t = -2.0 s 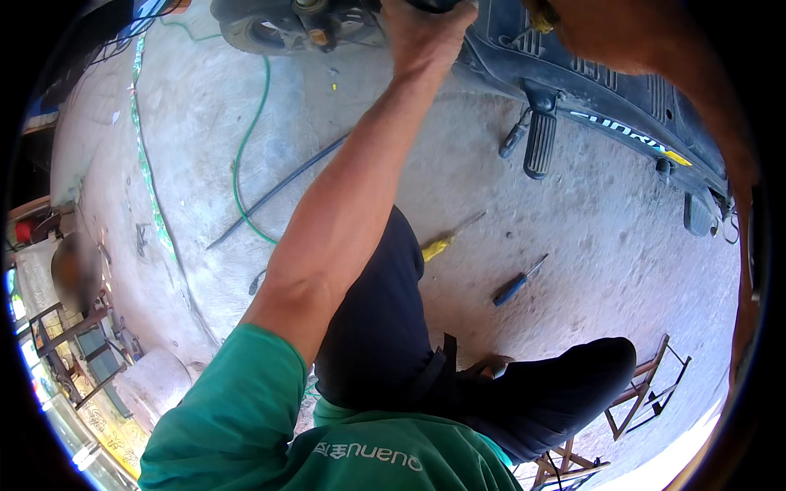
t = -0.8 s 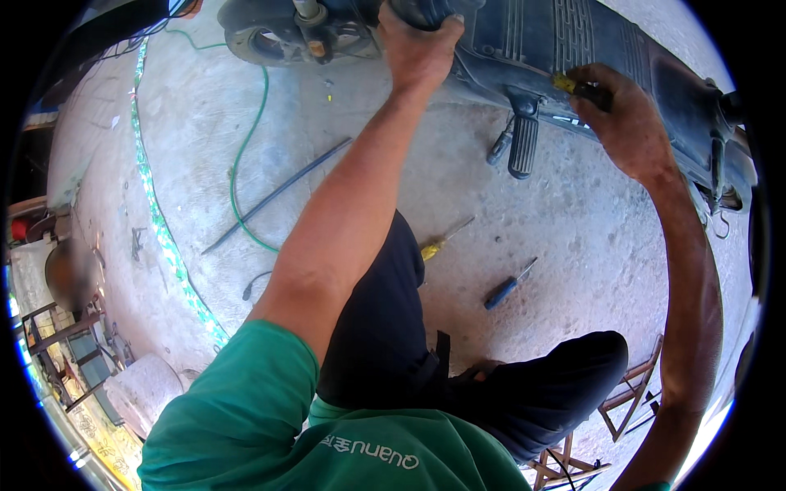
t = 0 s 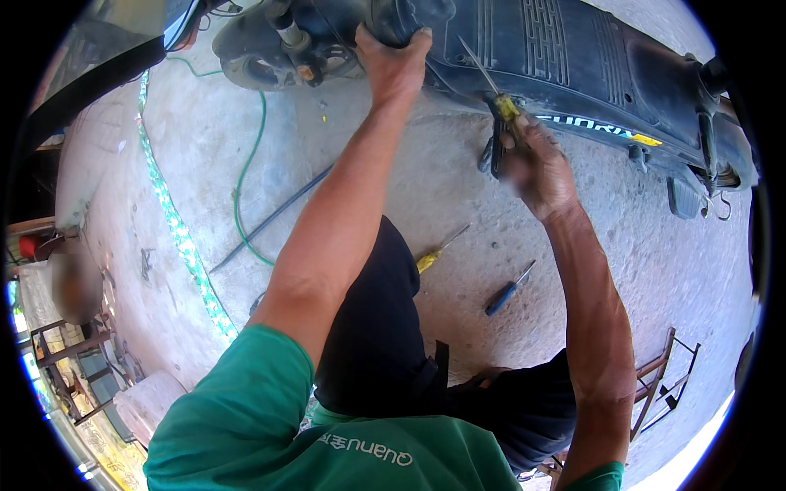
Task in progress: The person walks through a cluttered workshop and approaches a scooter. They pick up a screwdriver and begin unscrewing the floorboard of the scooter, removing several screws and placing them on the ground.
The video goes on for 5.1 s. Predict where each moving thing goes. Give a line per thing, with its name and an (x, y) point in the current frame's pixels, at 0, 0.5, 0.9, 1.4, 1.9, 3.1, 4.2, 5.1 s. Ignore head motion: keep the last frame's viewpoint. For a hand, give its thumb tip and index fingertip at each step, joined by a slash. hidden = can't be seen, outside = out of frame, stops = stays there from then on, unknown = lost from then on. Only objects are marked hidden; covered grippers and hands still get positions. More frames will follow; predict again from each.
yellow and black handled screwdriver: (505, 106) (580, 237) (587, 233) (606, 237) (606, 238) (446, 142) (606, 10) (612, 2)
left hand: (425, 33)/(367, 24) (462, 61)/(455, 37) (459, 59)/(457, 53) (488, 70)/(483, 63) (525, 210)/(522, 206) (435, 172)/(433, 146) (586, 12)/(587, 13) (605, 1)/outside
right hand: (522, 124)/(508, 115) (589, 255)/(579, 238) (594, 251)/(587, 233) (611, 254)/(606, 238) (610, 257)/(606, 239) (651, 105)/(654, 88) (628, 81)/(630, 61) (624, 79)/(624, 60)

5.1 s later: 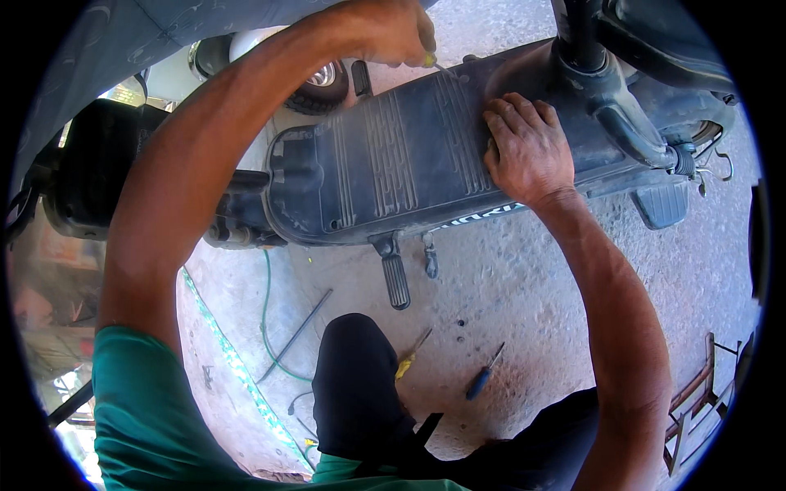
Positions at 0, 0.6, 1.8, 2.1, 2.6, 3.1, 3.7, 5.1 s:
yellow and black handled screwdriver: (430, 60) (431, 64) (430, 119) (420, 92) (443, 46) (429, 121) (430, 169) (295, 135)
left hand: (415, 74)/(420, 66) (422, 59)/(421, 52) (434, 131)/(427, 105) (413, 105)/(419, 81) (429, 58)/(443, 49) (431, 134)/(426, 108) (426, 187)/(422, 159) (286, 144)/(293, 130)
right hand: (497, 136)/(494, 109) (497, 138)/(493, 110) (497, 145)/(495, 112) (495, 143)/(492, 112) (491, 147)/(487, 116) (487, 149)/(487, 117) (490, 140)/(495, 107) (494, 144)/(501, 137)

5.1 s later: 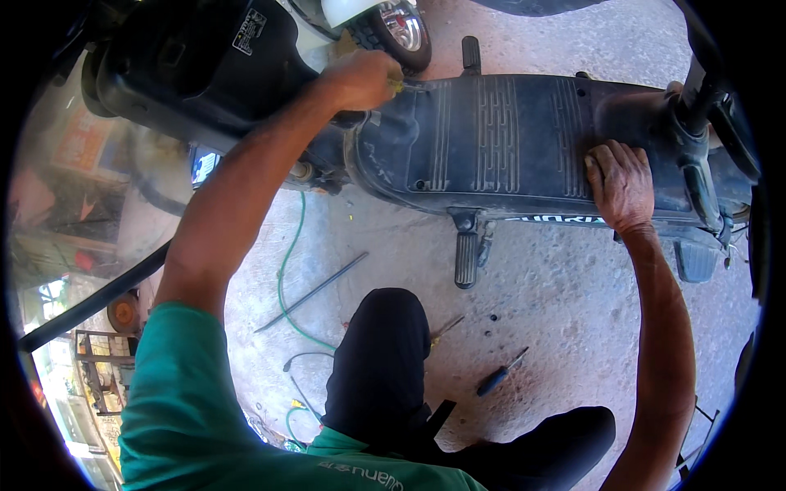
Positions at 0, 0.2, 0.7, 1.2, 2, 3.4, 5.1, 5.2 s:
yellow and black handled screwdriver: (397, 83) (402, 80) hidden hidden (411, 123) (420, 131) (507, 146) (508, 146)
left hand: (387, 89)/(395, 78) (392, 79)/(394, 76) (396, 80)/(393, 81) (397, 85)/(396, 79) (412, 132)/(406, 123) (424, 140)/(408, 118) (503, 168)/(494, 145) (504, 167)/(494, 144)

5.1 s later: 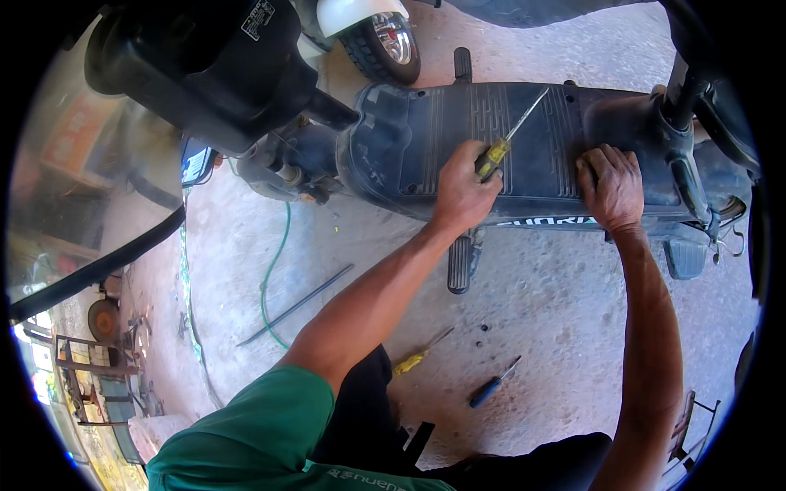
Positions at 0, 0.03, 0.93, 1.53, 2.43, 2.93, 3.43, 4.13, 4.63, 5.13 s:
yellow and black handled screwdriver: (500, 149) (501, 149) (538, 369) (508, 364) (513, 374) stops
blue handled screwdriver: (493, 384) (493, 384) (493, 384) (493, 384) (496, 375) (497, 376) (488, 363) (572, 152) (587, 142) (573, 140)
left hand: (495, 172)/(486, 150) (496, 171)/(486, 149) (529, 374)/(531, 357) (502, 371)/(502, 357) (496, 386)/(484, 373) (484, 395)/(482, 379) (480, 372)/(476, 357) (570, 149)/(565, 116) (588, 139)/(587, 118) (570, 134)/(571, 114)
right hand: (584, 163)/(588, 159) (583, 162)/(588, 158) (547, 364)/(531, 368) (552, 363)/(547, 359) (558, 356)/(557, 347) (557, 350)/(557, 342) (547, 349)/(547, 344) (548, 354)/(551, 345) (606, 323)/(606, 317) (613, 284)/(610, 276)

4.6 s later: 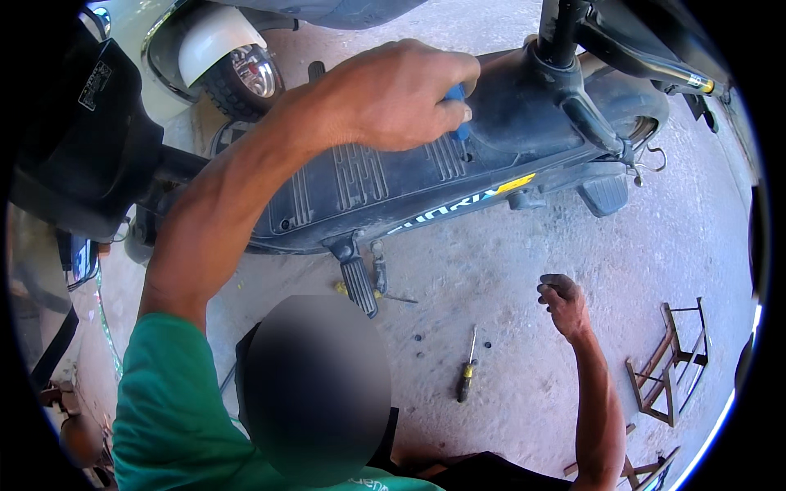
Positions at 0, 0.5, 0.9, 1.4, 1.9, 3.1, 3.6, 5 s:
blue handled screwdriver: (459, 113) (430, 114) (439, 116) (459, 113) (478, 111) (438, 72) (449, 74) (511, 87)
left hand: (458, 108)/(453, 87) (437, 110)/(433, 89) (444, 109)/(433, 88) (505, 110)/(515, 95) (491, 119)/(497, 106) (441, 108)/(452, 83) (435, 119)/(454, 93) (496, 133)/(508, 106)
right hand: (545, 287)/(542, 281) (537, 249)/(531, 242) (538, 248)/(532, 241) (541, 237)/(535, 229) (545, 228)/(538, 219) (518, 173)/(512, 163) stops

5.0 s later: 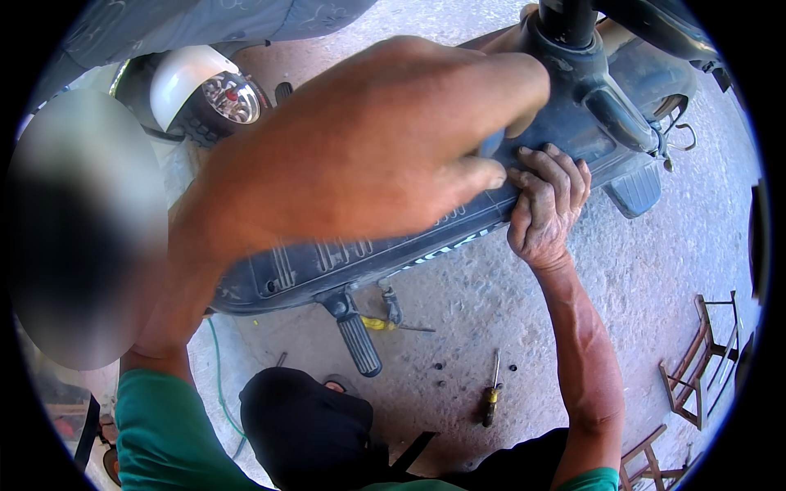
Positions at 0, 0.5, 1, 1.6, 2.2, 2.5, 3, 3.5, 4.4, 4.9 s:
blue handled screwdriver: (491, 145) (466, 165) (455, 189) (498, 135) (517, 149) (520, 155) (505, 158) (522, 157) (516, 145) (502, 143)
left hand: (489, 169)/(503, 126) (480, 135)/(468, 77) (483, 216)/(507, 164) (456, 141)/(443, 116) (407, 83)/(395, 88) (415, 89)/(398, 99) (413, 88)/(395, 96) (403, 94)/(386, 97) unknown
right hand: (524, 189)/(517, 174) (529, 187)/(524, 167) (459, 292)/(457, 287) (527, 102)/(514, 69) (532, 140)/(540, 145) (536, 144)/(542, 150) (559, 141)/(512, 141) (527, 141)/(540, 151) (533, 141)/(523, 138) (482, 123)/(511, 134)

